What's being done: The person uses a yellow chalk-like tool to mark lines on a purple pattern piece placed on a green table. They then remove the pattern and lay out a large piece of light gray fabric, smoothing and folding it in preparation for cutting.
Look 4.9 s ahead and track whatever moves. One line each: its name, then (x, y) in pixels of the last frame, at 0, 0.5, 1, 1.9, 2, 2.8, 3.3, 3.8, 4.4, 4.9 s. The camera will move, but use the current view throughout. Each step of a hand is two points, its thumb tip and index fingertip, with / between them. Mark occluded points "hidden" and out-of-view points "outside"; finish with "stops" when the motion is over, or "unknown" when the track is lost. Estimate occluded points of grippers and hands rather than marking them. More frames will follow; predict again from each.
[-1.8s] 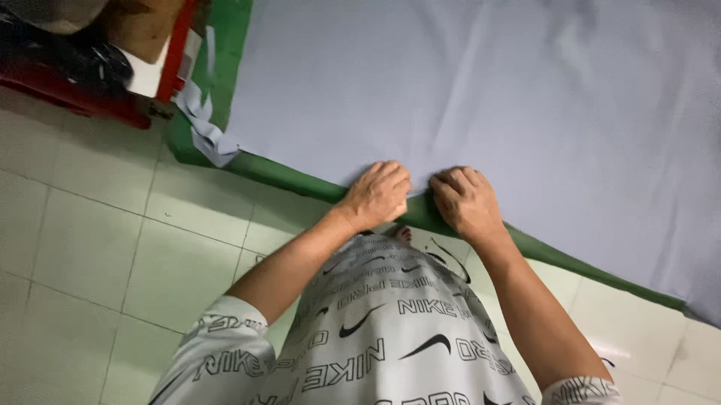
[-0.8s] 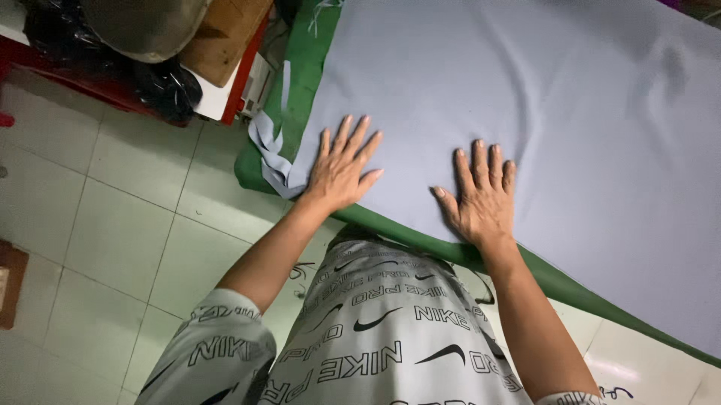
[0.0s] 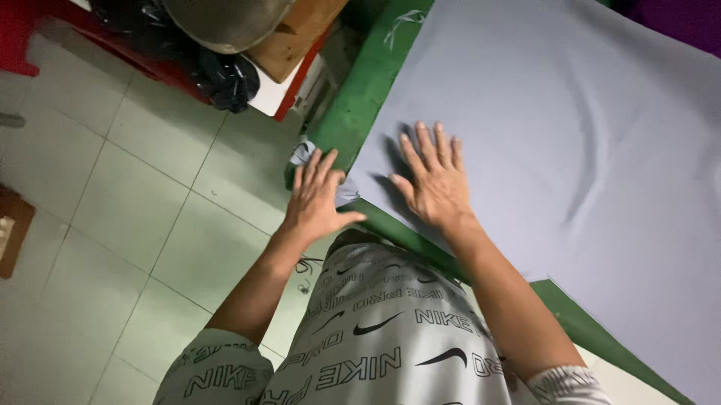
large light gray fabric: (614, 197) (614, 197) (659, 211) (702, 141) (698, 139) (644, 180) (577, 185) stops
purple fabric piece: (682, 20) (682, 20) (682, 20) (682, 20) (682, 20) (682, 20) (682, 20) (682, 20) (682, 20) outside
short gray fabric strip: (306, 158) (309, 228) hidden hidden hidden hidden hidden hidden hidden hidden
left hand: (362, 216)/(342, 185) (305, 250)/(305, 230) (377, 196)/(354, 170) (374, 180)/(351, 192) (371, 179)/(344, 190) (324, 171)/(312, 168) (469, 191)/(471, 149) (555, 241)/(551, 193) outside outside
right hand: (394, 184)/(405, 144) (377, 177)/(389, 137) (427, 106)/(430, 101) outside outside (447, 49)/(477, 7) (508, 202)/(549, 183) (683, 299)/outside outside outside

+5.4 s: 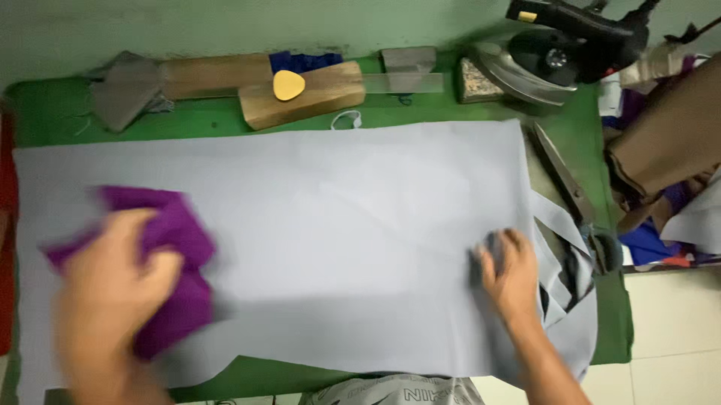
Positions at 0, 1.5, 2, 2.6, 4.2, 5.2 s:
large light gray fabric: (293, 247) (295, 258) (308, 242) (314, 233) (319, 210) (312, 268)
purple fabric piece: (163, 259) (203, 268) stops
long gray fabric offcut: (563, 253) (548, 217) outside hidden hidden hidden
left hand: (166, 260)/(156, 223) (375, 252)/(399, 245) (473, 194)/(456, 164) (522, 235)/(520, 234) unknown
right hand: (480, 255)/(498, 237) (600, 250)/(604, 235) outside (516, 344)/(528, 343) (539, 356)/(547, 362) (535, 351)/(542, 359)

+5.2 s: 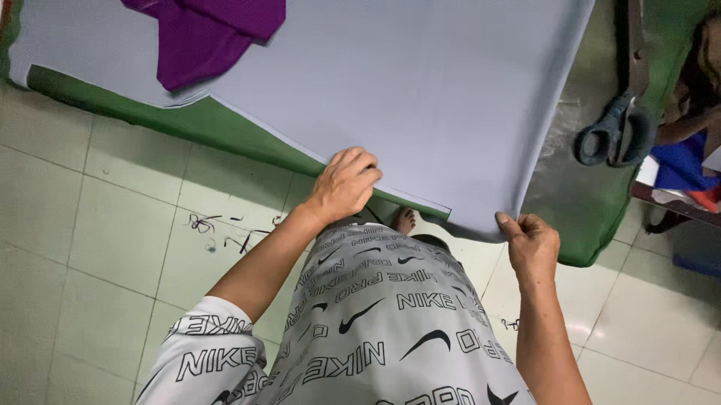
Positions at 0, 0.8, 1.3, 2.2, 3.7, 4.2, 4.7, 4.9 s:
large light gray fabric: (315, 45) (305, 19) (303, 15) (305, 19) (308, 13) stops
left hand: (374, 184)/(377, 182) (361, 163)/(369, 161) (353, 175)/(352, 177) (362, 167)/(362, 164) unknown
right hand: (505, 223)/(509, 234) (513, 215)/(514, 232) (509, 220)/(511, 235) (502, 225)/(518, 231) (472, 160)/(517, 148) (472, 161)/(517, 150) (470, 164)/(516, 153) (474, 176)/(503, 181)

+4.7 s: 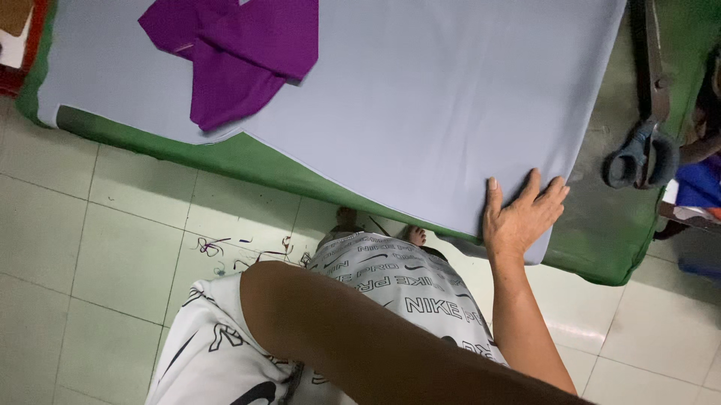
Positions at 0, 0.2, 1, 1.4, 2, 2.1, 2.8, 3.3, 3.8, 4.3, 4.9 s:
large light gray fabric: (344, 56) (344, 56) (339, 61) (340, 58) (328, 40) (331, 40) (336, 40) (336, 40) (341, 61) (324, 48) (325, 47)
large tailor's scissors: (653, 116) (653, 116) (653, 116) (653, 116) (653, 116) (653, 116) (653, 116) (676, 45) hidden hidden (632, 69)
left hand: outside/(645, 325) (589, 227)/(585, 229) (407, 163)/(397, 122) (406, 164)/(398, 120) (380, 136)/(371, 94) (383, 131)/(372, 89) (384, 128)/(374, 80) (382, 130)/(371, 83) outside outside outside
right hand: (494, 186)/(539, 176) (495, 197)/(524, 201) (553, 124)/(572, 125) (558, 123)/(569, 130) (544, 125)/(574, 127) (549, 100)/(578, 106) (629, 2)/outside (651, 66)/(682, 67) (581, 15)/(608, 24) (605, 27)/(608, 13) outside

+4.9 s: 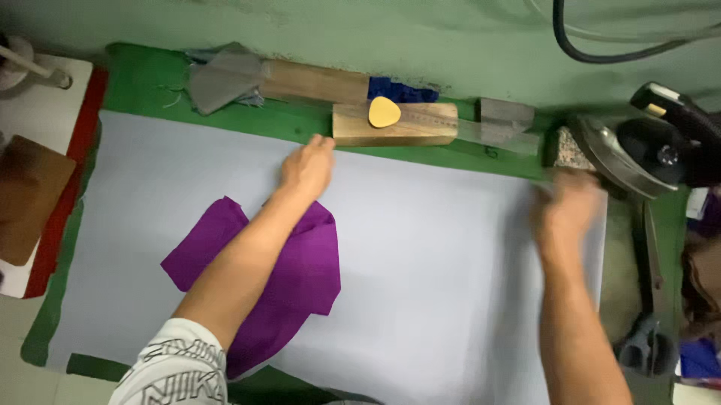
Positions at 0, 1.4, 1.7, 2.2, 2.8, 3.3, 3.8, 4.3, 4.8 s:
light wooden block: (394, 125) (394, 125) (394, 125) (394, 125) (394, 125) (417, 123) (426, 123) (430, 129) hidden
left hand: (329, 162)/(330, 158) (330, 191)/(336, 179) (266, 180)/(249, 152) (177, 149)/(143, 128) (174, 144)/(144, 126) (175, 144)/(143, 125) (176, 146)/(144, 126) (184, 141)/(157, 123) (410, 371)/(421, 354)
right hand: (536, 193)/(557, 181) (565, 202)/(586, 189) (390, 211)/(420, 182) (374, 203)/(410, 177) (339, 159)/(352, 156) (357, 144)/(353, 126) (365, 145)/(359, 130) (461, 274)/(505, 265) (556, 391)/(602, 399)

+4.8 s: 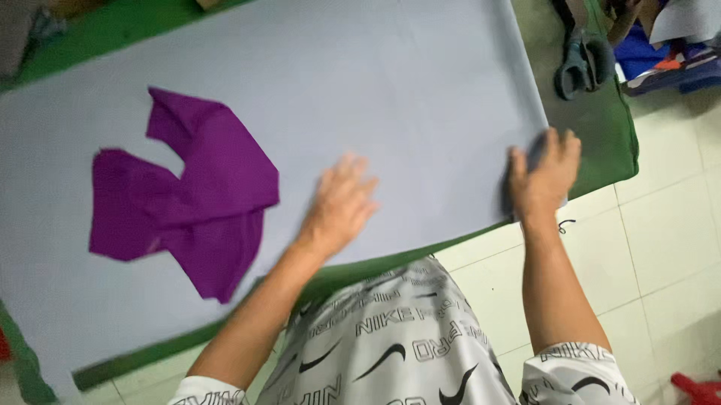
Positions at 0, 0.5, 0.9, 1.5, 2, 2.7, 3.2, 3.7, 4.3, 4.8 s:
large light gray fabric: (287, 146) (293, 163) (300, 160) (296, 165) (307, 145) (295, 167) (293, 161) (301, 156) stops
left hand: (373, 206)/(375, 185) (429, 202)/(430, 195) (458, 243)/(460, 239) (396, 260)/(396, 257) (271, 283)/(272, 272) (280, 283)/(279, 279) (282, 280)/(283, 278) (221, 308)/(212, 296) (141, 322)/(92, 321) (84, 302)/(34, 301)
right hand: (512, 154)/(549, 133) (531, 177)/(549, 175) (539, 186)/(553, 187) (537, 183)/(552, 184) (410, 237)/(411, 228) (321, 277)/(317, 266) (329, 275)/(320, 273) (327, 230)/(330, 198) (329, 238)/(341, 191) (339, 232)/(351, 192)

